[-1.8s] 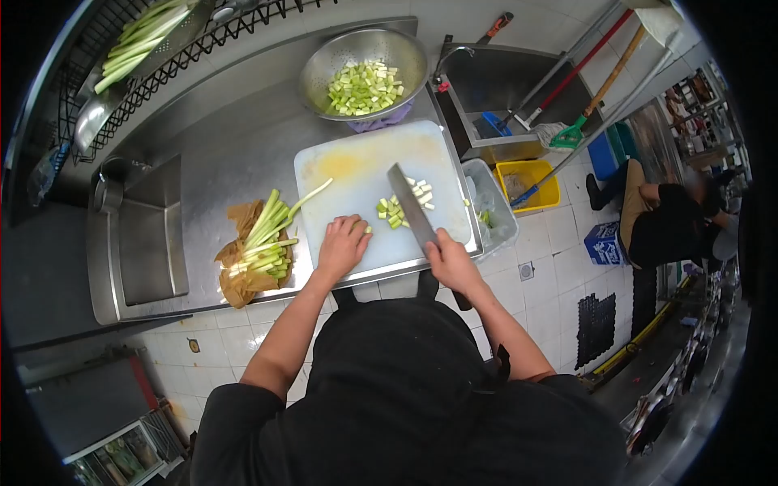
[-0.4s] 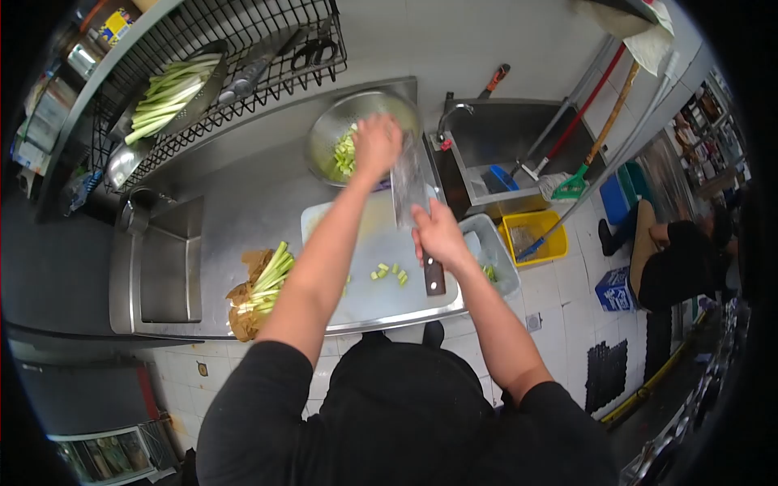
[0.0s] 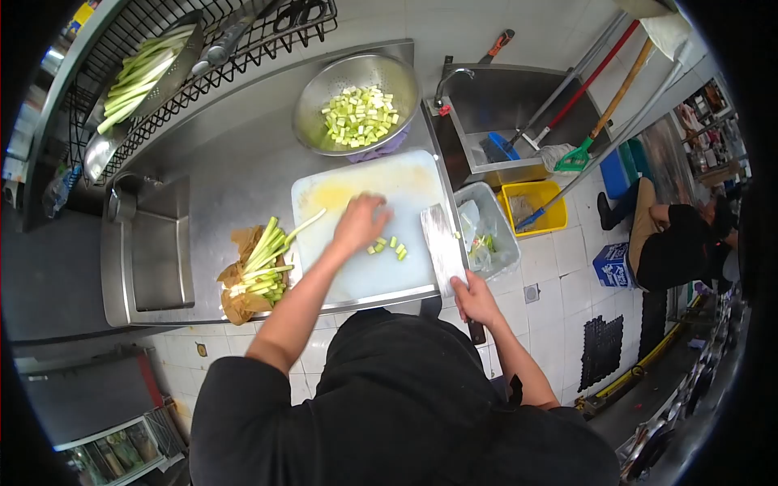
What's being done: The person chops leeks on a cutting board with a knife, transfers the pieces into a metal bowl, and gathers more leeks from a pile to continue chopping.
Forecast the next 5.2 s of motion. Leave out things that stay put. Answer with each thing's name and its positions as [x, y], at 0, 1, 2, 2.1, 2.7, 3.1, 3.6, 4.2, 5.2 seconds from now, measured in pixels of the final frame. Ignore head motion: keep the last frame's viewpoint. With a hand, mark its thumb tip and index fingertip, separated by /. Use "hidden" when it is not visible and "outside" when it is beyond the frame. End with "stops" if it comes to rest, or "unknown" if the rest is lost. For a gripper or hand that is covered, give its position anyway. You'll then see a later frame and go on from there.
cleaver with dark wooden handle: [450, 267] [420, 222] [514, 263] [525, 265] [453, 263] [415, 264] [442, 265] [435, 271] [484, 259]
handful of green leek pieces: [388, 248] [344, 100] hidden hidden hidden hidden hidden hidden hidden
green leek end scraps: [339, 259] [339, 259] [470, 231] [494, 233] hidden hidden hidden hidden hidden
thin pale leek stalk: [304, 225] [304, 225] [304, 225] [304, 225] [388, 249] [375, 259] [401, 249] [413, 249] hidden
left hand: [387, 212]/[380, 200] [352, 95]/[337, 81] [469, 233]/[473, 220] [475, 226]/[479, 211] [375, 254]/[373, 246] [368, 265]/[367, 254] [391, 254]/[393, 247] [403, 249]/[404, 243] [382, 245]/[382, 239]
right hand: [452, 276]/[451, 280] [422, 230]/[427, 231] [513, 275]/[517, 276] [524, 278]/[528, 280] [468, 287]/[473, 283] [432, 290]/[436, 283] [444, 291]/[452, 291] [442, 299]/[450, 294] [475, 281]/[482, 279]

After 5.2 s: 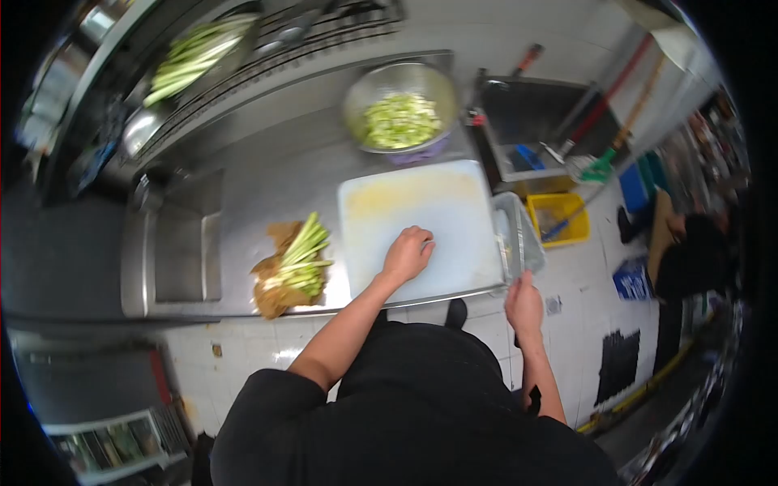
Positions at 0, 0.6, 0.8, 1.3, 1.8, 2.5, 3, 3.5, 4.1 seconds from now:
cleaver with dark wooden handle: [521, 259] [467, 258] [466, 260] [466, 258] [469, 260] [414, 300] [509, 270] [463, 263] [454, 252]
pair of thick leek stalks: hidden [314, 232] [298, 218] [390, 234] [410, 234] [397, 210] [425, 220] [431, 250] [433, 250]
left hand: [426, 243]/[425, 237] [314, 240]/[310, 231] [301, 224]/[296, 217] [368, 219]/[373, 220] [402, 264]/[400, 260] [385, 199]/[382, 191] [421, 228]/[423, 211] [431, 254]/[434, 240] [434, 253]/[437, 239]
right hand: [513, 280]/[519, 278] [472, 275]/[478, 272] [471, 277]/[477, 272] [472, 277]/[478, 273] [475, 280]/[481, 279] [428, 309]/[431, 305] [509, 274]/[513, 275] [472, 290]/[478, 287] [465, 277]/[468, 270]

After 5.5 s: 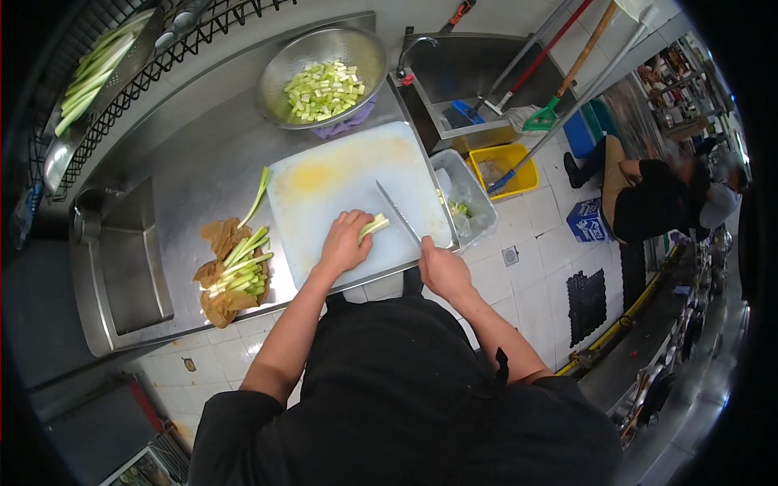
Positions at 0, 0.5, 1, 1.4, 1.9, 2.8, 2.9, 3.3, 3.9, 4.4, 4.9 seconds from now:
cleaver with dark wooden handle: [407, 227] [401, 247] [386, 225] [390, 246] [388, 254] [384, 260] [372, 249] [377, 261] [365, 252] [351, 247] [353, 256]
pair of thick leek stalks: [371, 227] [372, 227] [368, 227] [368, 228] [363, 232] [361, 234] [360, 234] [355, 238] [350, 240] stops
left hand: [368, 233]/[371, 217] [368, 234]/[371, 219] [364, 236]/[365, 219] [363, 238]/[364, 223] [358, 243]/[356, 228] [355, 248]/[353, 236] [354, 248]/[352, 236] [349, 252]/[346, 240] [344, 257]/[339, 243] [343, 258]/[338, 246] [340, 261]/[335, 249]
right hand: [424, 255]/[429, 248] [423, 279]/[426, 271] [404, 254]/[408, 246] [414, 273]/[414, 269] [415, 280]/[415, 271] [415, 287]/[414, 280] [399, 272]/[397, 265] [408, 286]/[406, 276] [395, 275]/[398, 266] [377, 265]/[375, 256] [382, 278]/[382, 269]

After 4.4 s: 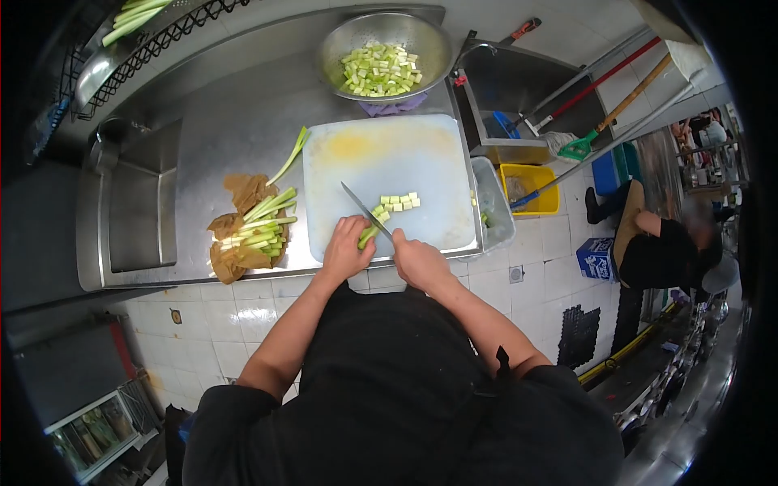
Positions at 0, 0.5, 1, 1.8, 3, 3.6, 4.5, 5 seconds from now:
cleaver with dark wooden handle: [381, 227] [380, 237] [392, 255] [414, 224] [406, 226] [493, 237] [441, 232] [437, 171]
pair of thick leek stalks: [379, 217] [378, 216] [377, 215] [404, 190] [404, 193] [404, 193] [418, 191] [423, 100]
left hand: [370, 237]/[368, 224] [366, 239]/[364, 226] [363, 241]/[359, 230] [362, 247]/[360, 236] [369, 231]/[365, 212] [442, 229]/[449, 219] [432, 193]/[416, 175] [443, 92]/[425, 75]
right hand: [403, 250]/[403, 241] [405, 265]/[406, 256] [421, 281]/[422, 272] [427, 245]/[434, 242] [421, 251]/[426, 247] [493, 250]/[497, 253] [442, 242]/[445, 248] [436, 180]/[438, 181]

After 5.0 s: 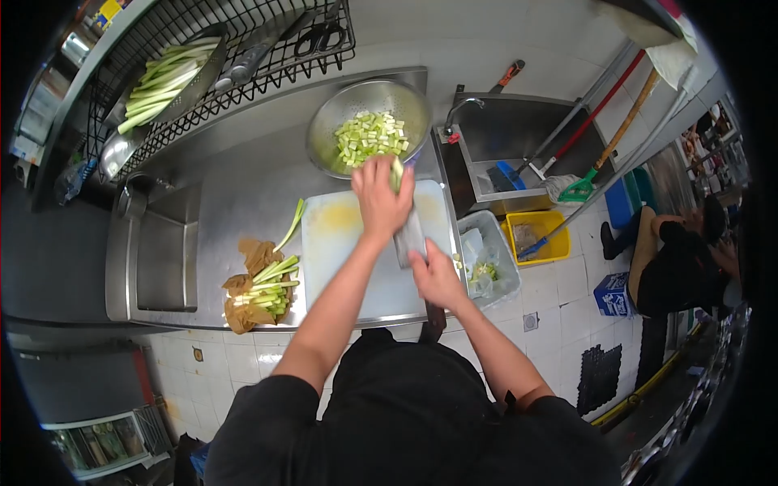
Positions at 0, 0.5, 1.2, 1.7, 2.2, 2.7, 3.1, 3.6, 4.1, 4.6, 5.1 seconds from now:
cleaver with dark wooden handle: [412, 243] [430, 247] [453, 257] [436, 268] [413, 265] [413, 265] [426, 270] [434, 274] [431, 270] [434, 275] [421, 276]
bunch of three leek stalks: hidden hidden hidden [283, 266] [276, 269] [277, 267] [302, 260] [370, 259] [361, 260] [361, 260] [380, 272]
left hand: [410, 168]/[393, 152] [402, 193]/[404, 191] [371, 143]/[364, 128] [270, 281]/[272, 268] [270, 303]/[269, 283] [270, 286]/[269, 277] [289, 235]/[292, 227] [348, 262]/[335, 239] [409, 236]/[409, 232] [464, 232]/[470, 220] [385, 277]/[384, 267]
right hand: [410, 252]/[415, 252] [436, 271]/[443, 269] [451, 277]/[457, 273] [439, 288]/[444, 284] [417, 285]/[424, 279] [418, 284]/[425, 277] [431, 288]/[437, 283] [436, 291]/[444, 288] [438, 295]/[442, 287] [438, 298]/[440, 284] [434, 303]/[436, 297]

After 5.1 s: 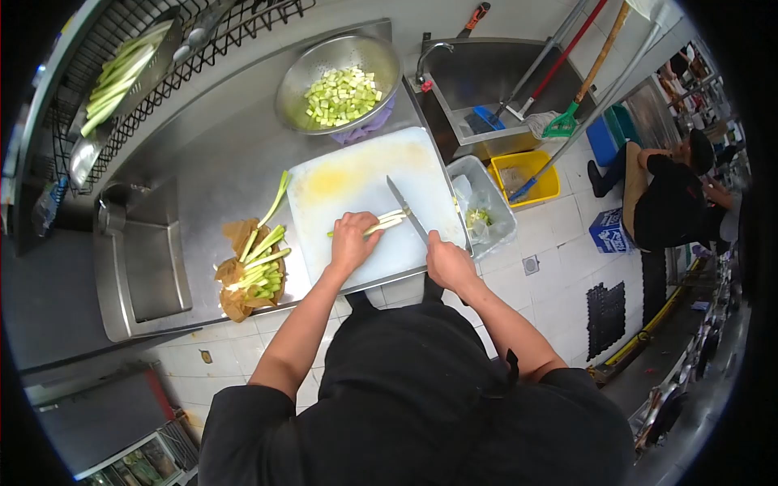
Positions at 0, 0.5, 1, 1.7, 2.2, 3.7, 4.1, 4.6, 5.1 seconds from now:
cleaver with dark wooden handle: [416, 224] [411, 227] [400, 228] [466, 213] [413, 236] [391, 252] [375, 228] [370, 237] [361, 221]
bunch of three leek stalks: [372, 226] [361, 233] [363, 233] [368, 232] [366, 234] [365, 236] [365, 237] [359, 241] [352, 241]
left hand: [378, 230]/[376, 221] [385, 231]/[383, 219] [385, 230]/[388, 215] [375, 235]/[377, 217] [380, 232]/[381, 218] [367, 242]/[362, 225] [368, 243]/[362, 227] [358, 248]/[357, 233] [354, 247]/[352, 233]
right hand: [434, 250]/[435, 243] [426, 255]/[430, 249] [413, 259]/[416, 250] [469, 242]/[476, 238] [428, 262]/[433, 255] [417, 280]/[418, 272] [398, 254]/[396, 244] [395, 263]/[393, 251] [379, 242]/[379, 231]

